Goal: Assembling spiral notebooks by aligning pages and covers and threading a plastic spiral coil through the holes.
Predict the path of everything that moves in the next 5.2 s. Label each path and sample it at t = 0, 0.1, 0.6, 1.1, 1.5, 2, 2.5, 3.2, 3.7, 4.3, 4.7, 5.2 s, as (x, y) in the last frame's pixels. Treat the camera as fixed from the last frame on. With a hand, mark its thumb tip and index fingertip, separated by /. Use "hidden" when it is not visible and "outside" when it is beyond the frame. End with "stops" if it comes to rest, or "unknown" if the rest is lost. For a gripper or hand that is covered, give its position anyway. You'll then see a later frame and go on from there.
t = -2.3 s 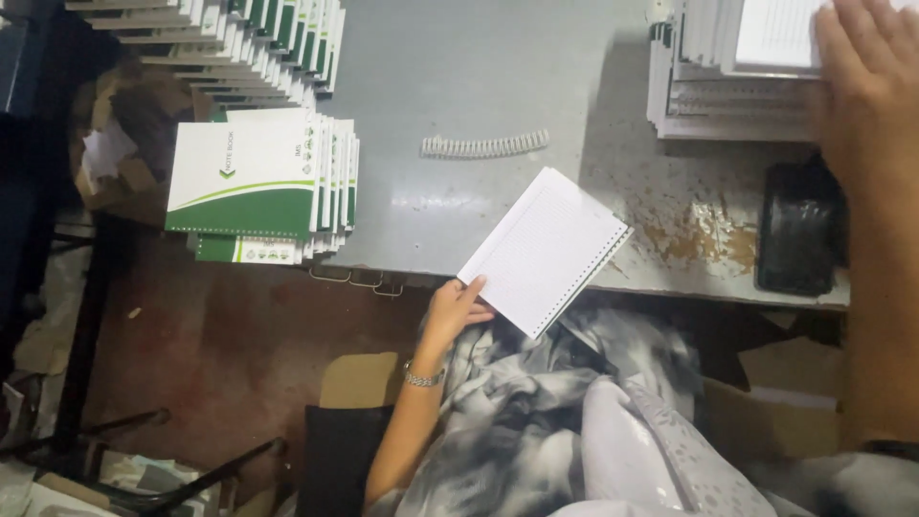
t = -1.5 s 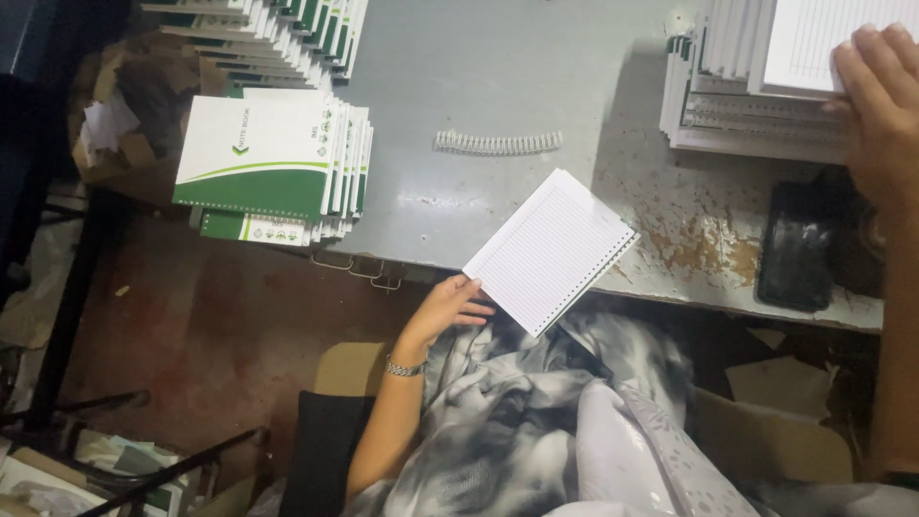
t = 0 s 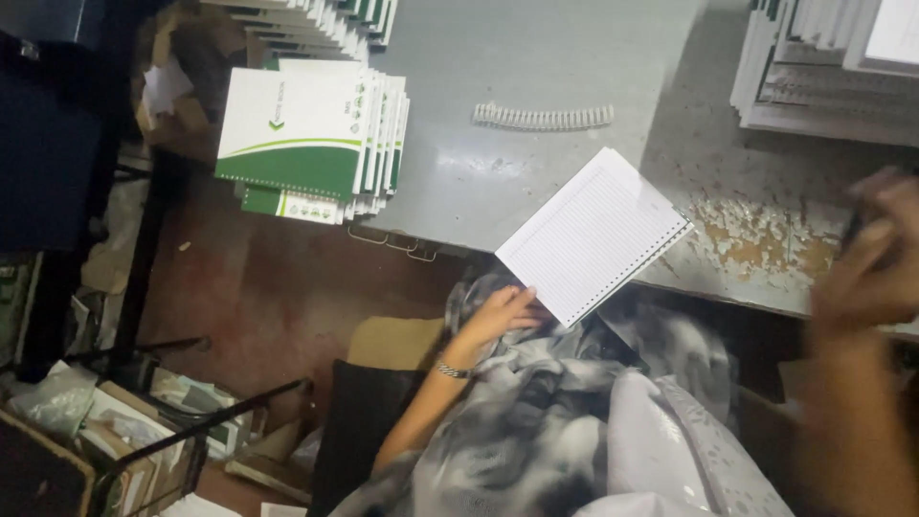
stack of punched lined pages: (595, 237) (592, 236) (589, 263) (625, 242) (630, 252) (639, 221) (627, 223) (612, 248) (616, 247) (616, 247) (611, 249) (607, 248)
left hand: (536, 290)/(545, 292) (533, 284)/(543, 280) (531, 295)/(521, 277) (552, 245)/(543, 214) (536, 255)/(546, 230) (547, 236)/(536, 196) (541, 242)/(542, 217) (532, 260)/(535, 267) (527, 291)/(523, 274) (536, 299)/(529, 278) (540, 290)/(542, 281) (540, 292)/(540, 280)
right hand: (886, 229)/(869, 196) (760, 272)/(719, 273) (681, 295)/(711, 245) (671, 261)/(693, 237) (674, 266)/(699, 232) (683, 255)/(696, 245) (686, 294)/(719, 262) (786, 290)/(787, 284) (789, 244)/(787, 242) (758, 258)/(765, 259) (549, 284)/(546, 285) (537, 285)/(537, 288)

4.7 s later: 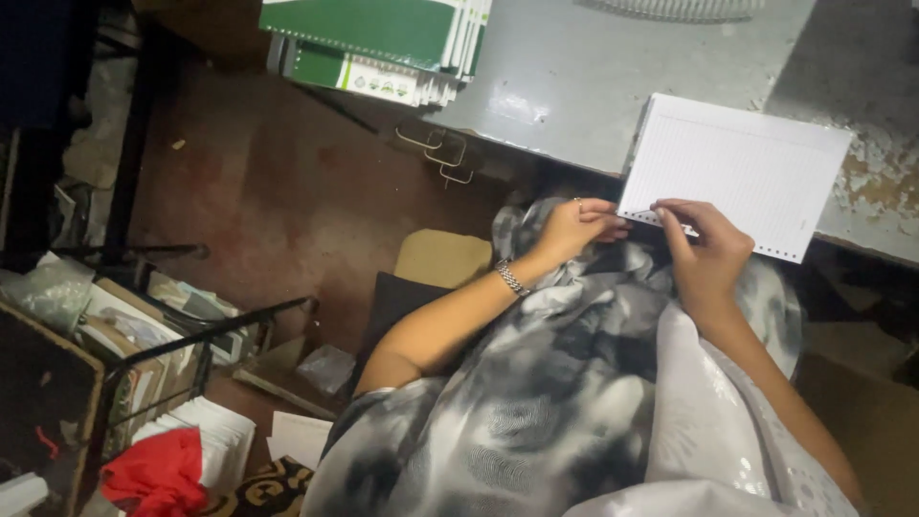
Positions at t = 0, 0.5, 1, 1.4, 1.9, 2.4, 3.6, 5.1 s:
stack of punched lined pages: (735, 177) (731, 174) (727, 171) (730, 170) (731, 167) (739, 156) (732, 156) (714, 153)
left hand: (618, 220)/(619, 211) (622, 221)/(620, 209) (618, 218)/(618, 210) (616, 218)/(617, 210) (617, 206)/(624, 210) (612, 225)/(613, 226) (616, 210)/(620, 215) (613, 201)/(625, 208)
right hand: (665, 207)/(660, 209) (639, 210)/(642, 212) (642, 206)/(638, 208) (639, 207)/(635, 207) (635, 209)/(634, 205) (632, 197)/(627, 194) (634, 205)/(640, 202) (639, 192)/(640, 196)

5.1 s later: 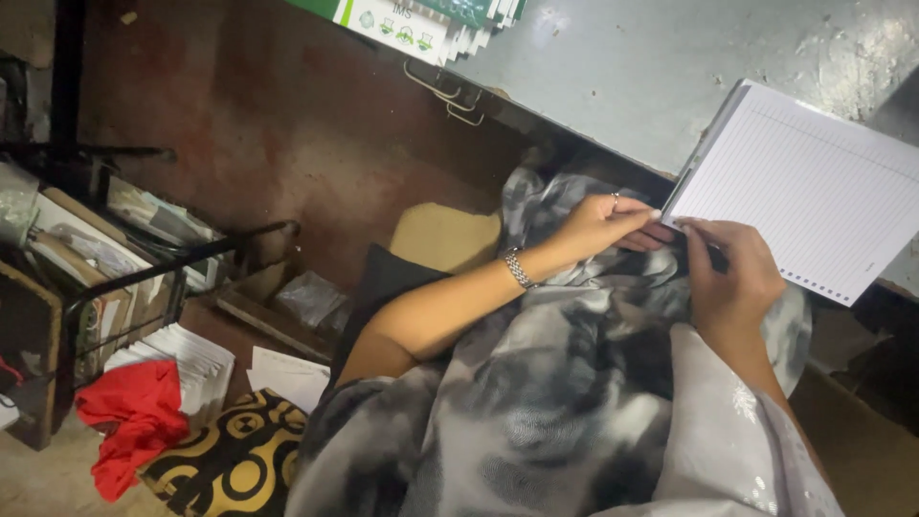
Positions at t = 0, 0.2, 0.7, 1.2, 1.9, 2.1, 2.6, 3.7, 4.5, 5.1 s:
stack of punched lined pages: (798, 191) (796, 192) (793, 190) (794, 191) (791, 188) (792, 187) (793, 188) (788, 188) (777, 185) (776, 187)

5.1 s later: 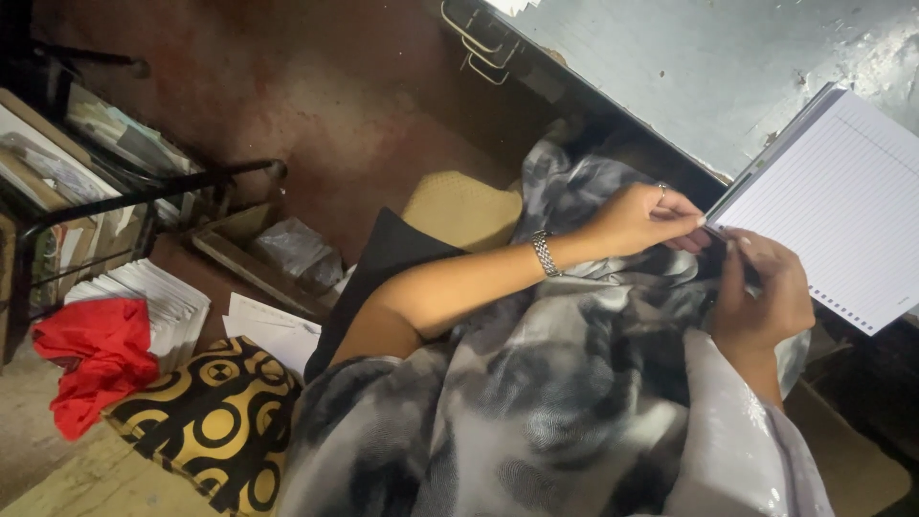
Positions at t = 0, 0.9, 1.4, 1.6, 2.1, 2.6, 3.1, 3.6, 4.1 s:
right hand: (744, 235)/(743, 249) (753, 225)/(758, 232) (758, 225)/(763, 238) (758, 227)/(762, 237) (754, 232)/(757, 237) (698, 248)/(737, 235) (730, 226)/(742, 229) stops

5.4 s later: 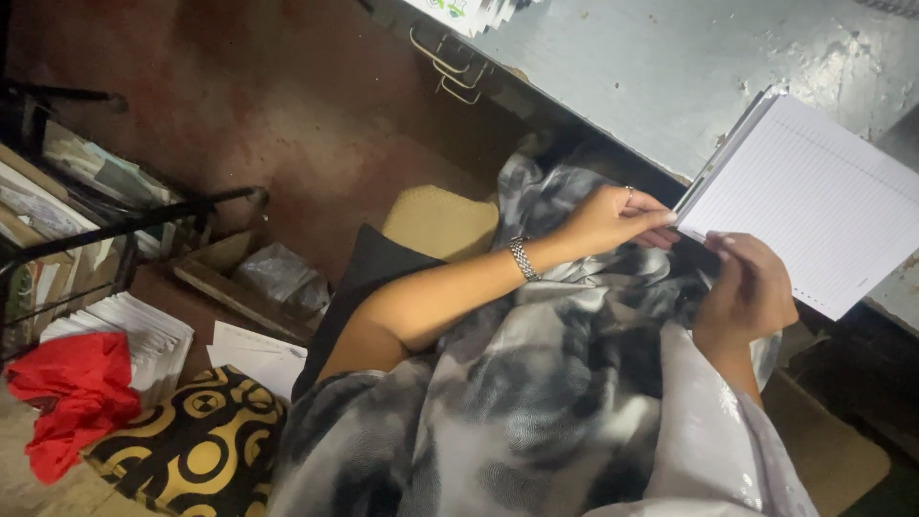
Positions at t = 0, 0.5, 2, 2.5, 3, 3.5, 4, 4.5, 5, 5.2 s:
right hand: (739, 236)/(729, 242) (714, 223)/(710, 232) (707, 222)/(705, 231) (706, 222)/(706, 230) (710, 221)/(718, 233) (711, 222)/(717, 233) (716, 229)/(717, 236) (706, 229)/(695, 229) (699, 221)/(698, 232) (686, 222)/(693, 231)

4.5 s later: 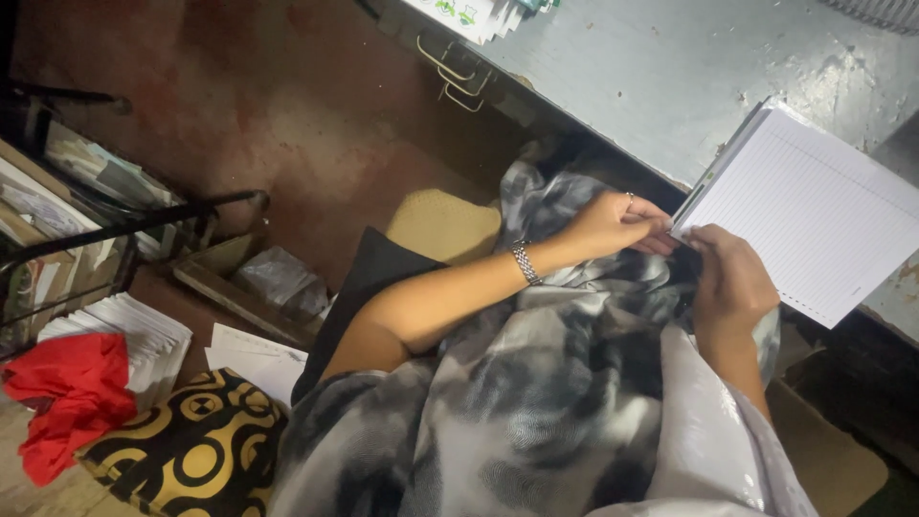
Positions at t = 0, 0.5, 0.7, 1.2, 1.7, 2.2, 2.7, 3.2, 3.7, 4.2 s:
stack of punched lined pages: (803, 214) (801, 214) (800, 214) (814, 216) (814, 227) (782, 218) (786, 218) (814, 230) stops
left hand: (666, 224)/(675, 228) (670, 227)/(674, 230) (671, 225)/(675, 231) (668, 221)/(672, 222) (647, 203)/(661, 238) (769, 339)/(764, 324) (781, 329)/(789, 309) (795, 327)/(797, 306) (802, 332)/(808, 310) (806, 330)/(804, 307)
right hand: (707, 234)/(696, 234) (700, 226)/(700, 237) (688, 227)/(695, 236) (724, 232)/(732, 247) (877, 359)/(900, 365) (877, 344)/(880, 353) (878, 345)/(879, 350) (858, 343)/(870, 350) (855, 340)/(861, 342) (868, 336)/(872, 342)

